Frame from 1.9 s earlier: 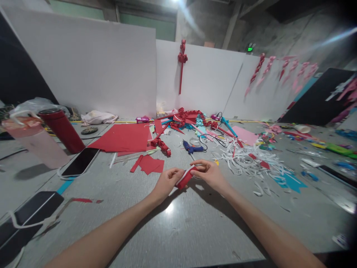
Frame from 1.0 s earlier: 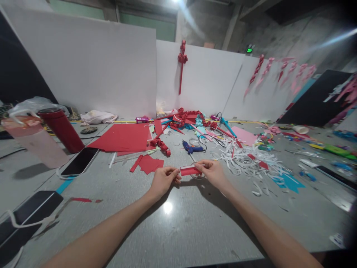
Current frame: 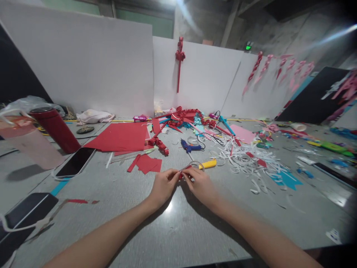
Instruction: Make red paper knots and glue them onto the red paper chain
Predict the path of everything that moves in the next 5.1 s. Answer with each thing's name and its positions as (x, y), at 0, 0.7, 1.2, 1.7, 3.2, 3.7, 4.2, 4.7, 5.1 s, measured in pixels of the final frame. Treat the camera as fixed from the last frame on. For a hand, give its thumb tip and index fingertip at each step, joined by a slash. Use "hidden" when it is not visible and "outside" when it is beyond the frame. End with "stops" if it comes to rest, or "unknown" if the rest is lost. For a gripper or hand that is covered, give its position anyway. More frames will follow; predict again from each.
red paper strip: (182, 174) (185, 169) (186, 168) (185, 169) (183, 173) (179, 166) (185, 173) stops
left hand: (181, 173)/(183, 176) (181, 175)/(185, 177) (180, 176)/(185, 176) (180, 176)/(185, 176) (177, 172)/(179, 172) (176, 167)/(174, 166) (178, 170)/(179, 169) (184, 178)/(183, 174) (182, 173)/(183, 174)
right hand: (184, 174)/(181, 174) (184, 177)/(180, 174) (183, 177)/(179, 176) (183, 178)/(178, 175) (193, 168)/(190, 169) (243, 150)/(242, 148) (187, 180)/(184, 167) (187, 179)/(185, 175) (188, 176)/(186, 174)

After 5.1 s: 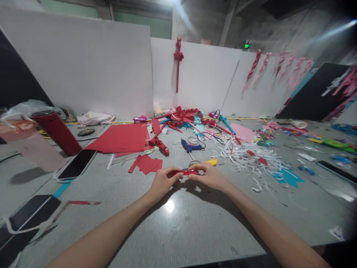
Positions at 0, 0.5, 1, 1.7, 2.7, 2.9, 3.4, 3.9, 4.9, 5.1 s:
red paper strip: (187, 173) (185, 172) (184, 177) (184, 177) (177, 144) (176, 144) (173, 149) (174, 150) stops
red knotted paper chain: (160, 144) (160, 144) (160, 144) (160, 144) (158, 142) (157, 142) (161, 144) (164, 145) (166, 147) (168, 147)
left hand: (183, 173)/(183, 173) (182, 172)/(183, 174) (182, 176)/(184, 180) (180, 178)/(183, 181) (169, 150)/(166, 152) (166, 148)/(164, 150) (161, 144)/(162, 145) (164, 145)/(164, 146) (164, 142)/(166, 145) (166, 143)/(167, 146)
right hand: (189, 176)/(187, 174) (188, 171)/(187, 174) (186, 179)/(185, 182) (184, 178)/(186, 183) (183, 146)/(179, 150) (182, 149)/(178, 151) (179, 154)/(176, 152) stops

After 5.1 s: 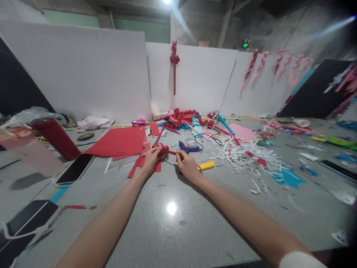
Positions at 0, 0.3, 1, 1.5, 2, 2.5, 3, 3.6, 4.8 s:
blue hot glue gun: (187, 148) (187, 148) (187, 148) (187, 148) (187, 148) (187, 148) (187, 148) (183, 146) (196, 139)
left hand: (162, 146)/(164, 149) (164, 147)/(166, 151) (171, 150)/(168, 154) (172, 150)/(169, 154) (172, 152)/(173, 155) (172, 153)/(176, 149) (174, 156)/(177, 149) (174, 155)/(173, 147) (169, 150)/(169, 154)
right hand: (177, 155)/(174, 155) (176, 155)/(173, 155) (173, 160)/(170, 155) (173, 159)/(168, 157) (173, 154)/(172, 157) (175, 153)/(174, 158) (176, 152)/(175, 156) (183, 145)/(180, 144) (194, 135)/(191, 137)

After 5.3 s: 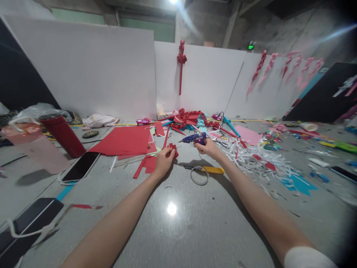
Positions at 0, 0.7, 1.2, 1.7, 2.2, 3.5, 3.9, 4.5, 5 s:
blue hot glue gun: (195, 138) (191, 141) (191, 141) (191, 141) (191, 141) (193, 143) (190, 149) (192, 146) (192, 146)
left hand: (175, 150)/(176, 155) (176, 151)/(176, 156) (176, 151)/(177, 156) (176, 151)/(176, 156) (176, 151)/(176, 156) (176, 151)/(177, 155) (176, 151)/(177, 155) (174, 149)/(172, 147) (175, 150)/(175, 147)
right hand: (194, 145)/(198, 147) (191, 148)/(195, 151) (191, 148)/(196, 151) (191, 148)/(196, 150) (191, 147)/(196, 150) (195, 148)/(193, 144) (192, 151)/(189, 146) (178, 148)/(177, 150) (178, 150)/(178, 154)

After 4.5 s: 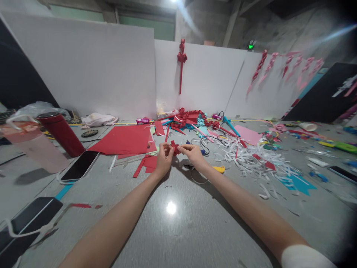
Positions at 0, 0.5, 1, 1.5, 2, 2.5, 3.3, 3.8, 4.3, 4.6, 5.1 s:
left hand: (174, 149)/(172, 146) (175, 149)/(175, 146) (176, 151)/(177, 148) (175, 152)/(178, 148) (175, 152)/(177, 150) (175, 152)/(178, 149) (177, 148)/(177, 151) (178, 149)/(178, 152) (172, 147)/(173, 150) (177, 148)/(178, 151) (177, 149)/(177, 152)

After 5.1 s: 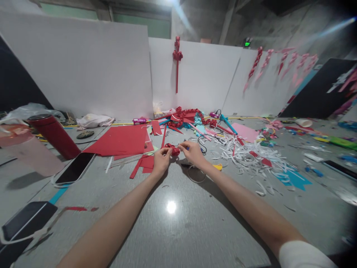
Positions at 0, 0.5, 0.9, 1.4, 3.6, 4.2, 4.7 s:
red knotted paper chain: (171, 149) (170, 148) (170, 148) (167, 153) (165, 136) (164, 136) (168, 141)
left hand: (173, 149)/(174, 152) (175, 150)/(175, 152) (168, 147)/(170, 152) (159, 141)/(160, 139) (163, 118)/(161, 120) unknown
right hand: (178, 147)/(177, 149) (176, 150)/(175, 152) (177, 148)/(178, 151) (173, 159)/(174, 160) (178, 146)/(178, 149) (178, 160)/(172, 156) (176, 157)/(172, 157)

